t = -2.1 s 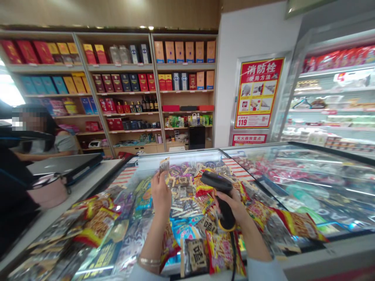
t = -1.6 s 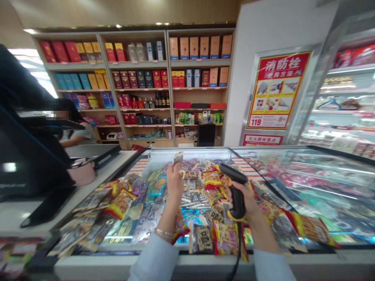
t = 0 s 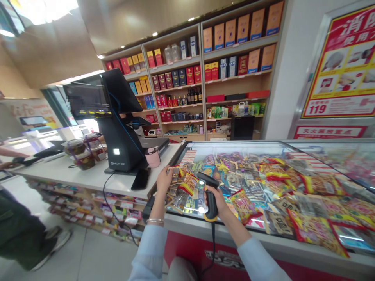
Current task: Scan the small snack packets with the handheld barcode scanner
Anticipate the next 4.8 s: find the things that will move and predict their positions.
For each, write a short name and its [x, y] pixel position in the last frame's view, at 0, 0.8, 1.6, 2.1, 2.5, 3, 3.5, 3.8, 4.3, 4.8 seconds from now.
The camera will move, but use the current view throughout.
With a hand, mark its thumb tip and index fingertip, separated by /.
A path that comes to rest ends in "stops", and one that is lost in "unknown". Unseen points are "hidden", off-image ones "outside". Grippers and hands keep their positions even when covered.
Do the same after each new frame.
black handheld barcode scanner: [209, 192] [211, 191] [282, 189] [299, 195] [314, 199] [311, 200] [307, 200] stops
yellow and red snack packet: [244, 205] [244, 205] [244, 205] [244, 205] [247, 200] [252, 166] [253, 163] [250, 163] [253, 163] [255, 164]
left hand: [172, 169]/[170, 166] [164, 175]/[166, 172] [214, 181]/[213, 174] [257, 213]/[249, 192] [258, 214]/[245, 186] [256, 178]/[248, 157] [257, 174]/[246, 155] [253, 172]/[245, 153] [256, 173]/[248, 152] [256, 174]/[249, 152]
right hand: [206, 186]/[207, 192] [207, 187]/[208, 192] [279, 182]/[274, 185] unknown

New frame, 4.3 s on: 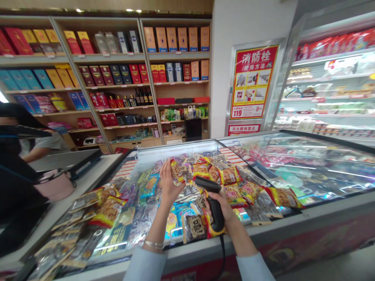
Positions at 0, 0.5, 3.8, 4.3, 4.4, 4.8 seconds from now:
black handheld barcode scanner: [212, 197] [213, 198] [137, 212] [141, 210] [142, 210] [168, 207]
yellow and red snack packet: [176, 171] [178, 171] hidden hidden [105, 197] [105, 197]
right hand: [208, 193]/[207, 198] [209, 191]/[208, 196] [136, 198]/[136, 204] unknown

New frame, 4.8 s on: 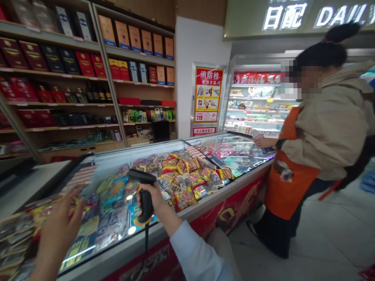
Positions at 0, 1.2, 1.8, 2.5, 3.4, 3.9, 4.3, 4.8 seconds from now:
black handheld barcode scanner: [144, 192] [197, 172] [197, 172] [197, 172] [197, 173] [194, 171] [190, 171] [190, 175]
yellow and red snack packet: hidden [169, 165] [169, 168] [170, 174] [161, 170] [159, 162] [155, 165] [152, 165]
left hand: [83, 199]/[82, 189] [176, 178]/[174, 168] [175, 177]/[170, 168] [173, 176]/[165, 166] [165, 172]/[156, 165] [153, 163]/[154, 162] [145, 164]/[156, 164] [151, 165]/[150, 163]
right hand: [142, 185]/[139, 189] [195, 168]/[194, 171] [196, 168]/[194, 171] [197, 168]/[194, 171] [197, 168]/[194, 171] [193, 166]/[192, 171] [188, 167]/[188, 171] [186, 170]/[186, 174]

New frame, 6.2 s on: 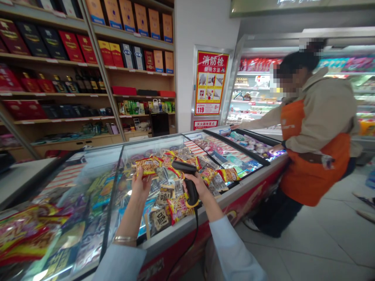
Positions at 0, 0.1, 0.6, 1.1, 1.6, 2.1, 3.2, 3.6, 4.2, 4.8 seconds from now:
black handheld barcode scanner: [189, 180] [188, 180] [187, 180] [187, 181] [189, 180] [194, 178] [126, 202] [92, 218] [85, 225] [95, 221]
yellow and red snack packet: [147, 166] [147, 166] [144, 166] [146, 166] [147, 166] [142, 165] outside outside outside outside
left hand: [142, 167]/[141, 170] [144, 168]/[140, 172] [146, 168]/[138, 174] [147, 168]/[139, 173] [148, 168]/[139, 173] [142, 168]/[134, 173] outside outside outside outside
right hand: [185, 175]/[184, 178] [185, 175]/[184, 178] [183, 176]/[182, 179] [183, 177]/[183, 181] [185, 175]/[183, 178] [191, 172]/[190, 175] [119, 196]/[121, 200] [82, 212]/[86, 217] [76, 220]/[78, 224] [86, 216]/[87, 220]

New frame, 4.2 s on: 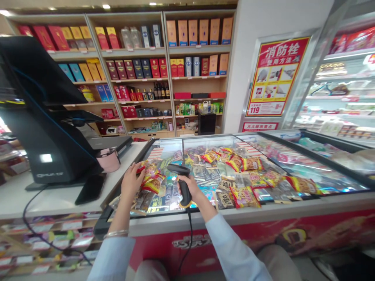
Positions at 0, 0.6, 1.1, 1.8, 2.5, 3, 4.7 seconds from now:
black handheld barcode scanner: [182, 182] [188, 181] [219, 173] [250, 170] [253, 172] stops
clear packet of dark snacks: hidden hidden hidden hidden [227, 167] [227, 167] [212, 161]
left hand: [144, 170]/[142, 163] [142, 172]/[140, 164] [164, 166]/[163, 159] [205, 165]/[203, 158] [212, 166]/[211, 162] [229, 183]/[222, 170] [209, 154]/[212, 153]
right hand: [179, 177]/[178, 180] [184, 176]/[182, 179] [216, 168]/[212, 171] [249, 165]/[244, 168] [250, 166]/[250, 171] [249, 167]/[249, 171] [246, 170]/[246, 173]

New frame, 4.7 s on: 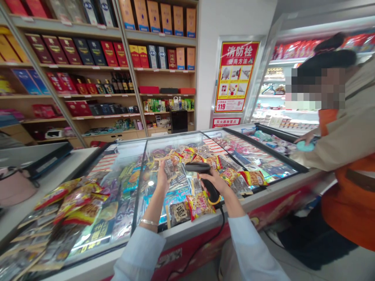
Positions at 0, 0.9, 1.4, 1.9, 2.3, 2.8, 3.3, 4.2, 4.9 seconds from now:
black handheld barcode scanner: [205, 179] [211, 182] [212, 182] [211, 182] [212, 182] [208, 177] [152, 193] [131, 200] [141, 199]
clear packet of dark snacks: [168, 168] [166, 167] [164, 165] [163, 166] [162, 166] [146, 171] [57, 196] [61, 199] hidden
left hand: [164, 160]/[170, 157] [160, 160]/[165, 153] [159, 159]/[163, 152] [157, 159]/[161, 152] [156, 160]/[160, 152] [139, 164]/[144, 154] [70, 189]/[69, 182] [92, 188]/[88, 179] [91, 188]/[86, 180]
right hand: [200, 175]/[201, 178] [206, 180]/[208, 185] [206, 182]/[209, 185] [205, 181]/[209, 186] [206, 181]/[209, 185] [203, 174]/[204, 176] [146, 189]/[147, 192] [124, 197]/[127, 200] [135, 194]/[137, 197]

